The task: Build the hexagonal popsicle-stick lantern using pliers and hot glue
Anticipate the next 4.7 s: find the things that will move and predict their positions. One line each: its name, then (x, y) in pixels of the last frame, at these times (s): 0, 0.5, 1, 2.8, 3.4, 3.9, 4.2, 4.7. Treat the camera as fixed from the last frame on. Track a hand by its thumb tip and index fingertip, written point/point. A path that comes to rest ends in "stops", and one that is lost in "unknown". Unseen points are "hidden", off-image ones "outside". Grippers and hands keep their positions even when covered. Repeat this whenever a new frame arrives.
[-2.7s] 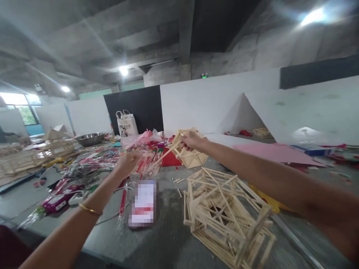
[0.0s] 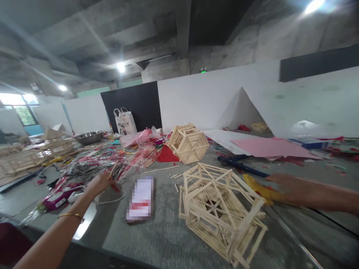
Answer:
yellow hot glue gun: (264, 191) (264, 185) (264, 179) (267, 163) (259, 170) stops
thin wooden stick: (113, 170) (113, 170) (116, 176) (165, 151) (163, 145) (170, 163) (158, 151) (157, 151)
left hand: (113, 181)/(111, 182) (119, 183)/(115, 187) (117, 184)/(115, 188) (172, 162)/(166, 167) (167, 157)/(165, 157) (164, 165)/(162, 170) (163, 166)/(163, 170) (158, 166)/(158, 169)

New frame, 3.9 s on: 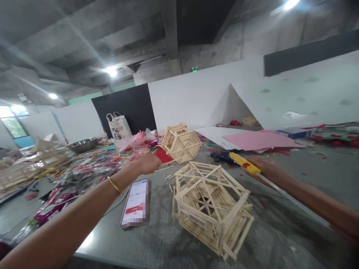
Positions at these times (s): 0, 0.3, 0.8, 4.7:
yellow hot glue gun: (246, 164) (245, 164) (245, 165) (238, 174)
thin wooden stick: (163, 164) (150, 154) (150, 153) hidden
right hand: (247, 168)/(244, 167) (248, 168)/(246, 168) (247, 169)/(244, 168) (167, 129)/(169, 127)

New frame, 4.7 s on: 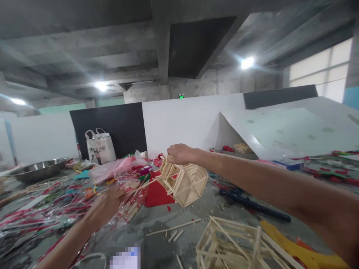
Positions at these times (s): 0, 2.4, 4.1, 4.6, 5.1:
right hand: (169, 160)/(170, 157) (183, 178)/(182, 175) (183, 173)/(181, 174) stops

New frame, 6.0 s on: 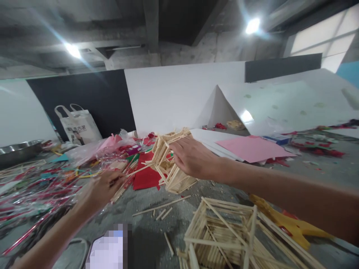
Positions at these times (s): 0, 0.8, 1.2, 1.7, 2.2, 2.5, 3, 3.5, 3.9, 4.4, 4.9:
thin wooden stick: (137, 171) (138, 174) (140, 173) (141, 173) (142, 173) (141, 173) (144, 171) (146, 169) (146, 170) (147, 167) (147, 166)
left hand: (126, 178)/(126, 179) (124, 183)/(127, 184) (129, 178)/(130, 186) unknown
right hand: (175, 155)/(173, 154) (191, 166)/(184, 164) (190, 167)/(183, 163) (182, 160)/(178, 158) (183, 160)/(179, 159) (181, 159)/(178, 159) (181, 158)/(177, 157) (183, 159)/(177, 158) (183, 159)/(177, 158) (181, 158)/(175, 155) (176, 156)/(172, 153)

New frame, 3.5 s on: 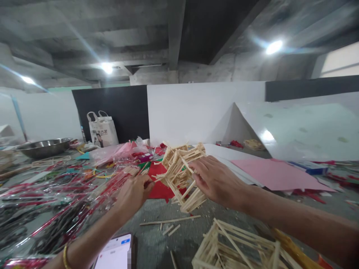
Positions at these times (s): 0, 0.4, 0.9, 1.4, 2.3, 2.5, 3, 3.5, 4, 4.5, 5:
right hand: (197, 175)/(191, 172) (197, 175)/(191, 173) (195, 174)/(189, 170) (190, 171)/(186, 168) (187, 169)/(182, 164) stops

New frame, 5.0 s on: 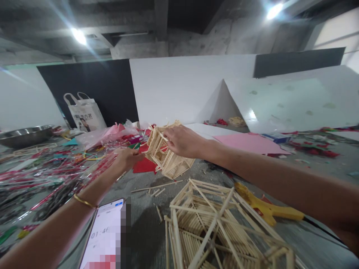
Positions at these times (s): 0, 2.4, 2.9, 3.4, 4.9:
dark blue pliers: (226, 167) (226, 167) (229, 171) (270, 176) (257, 187)
thin wooden stick: (145, 152) (75, 231) hidden hidden (237, 151)
left hand: (143, 155)/(136, 163) (57, 263)/outside unknown

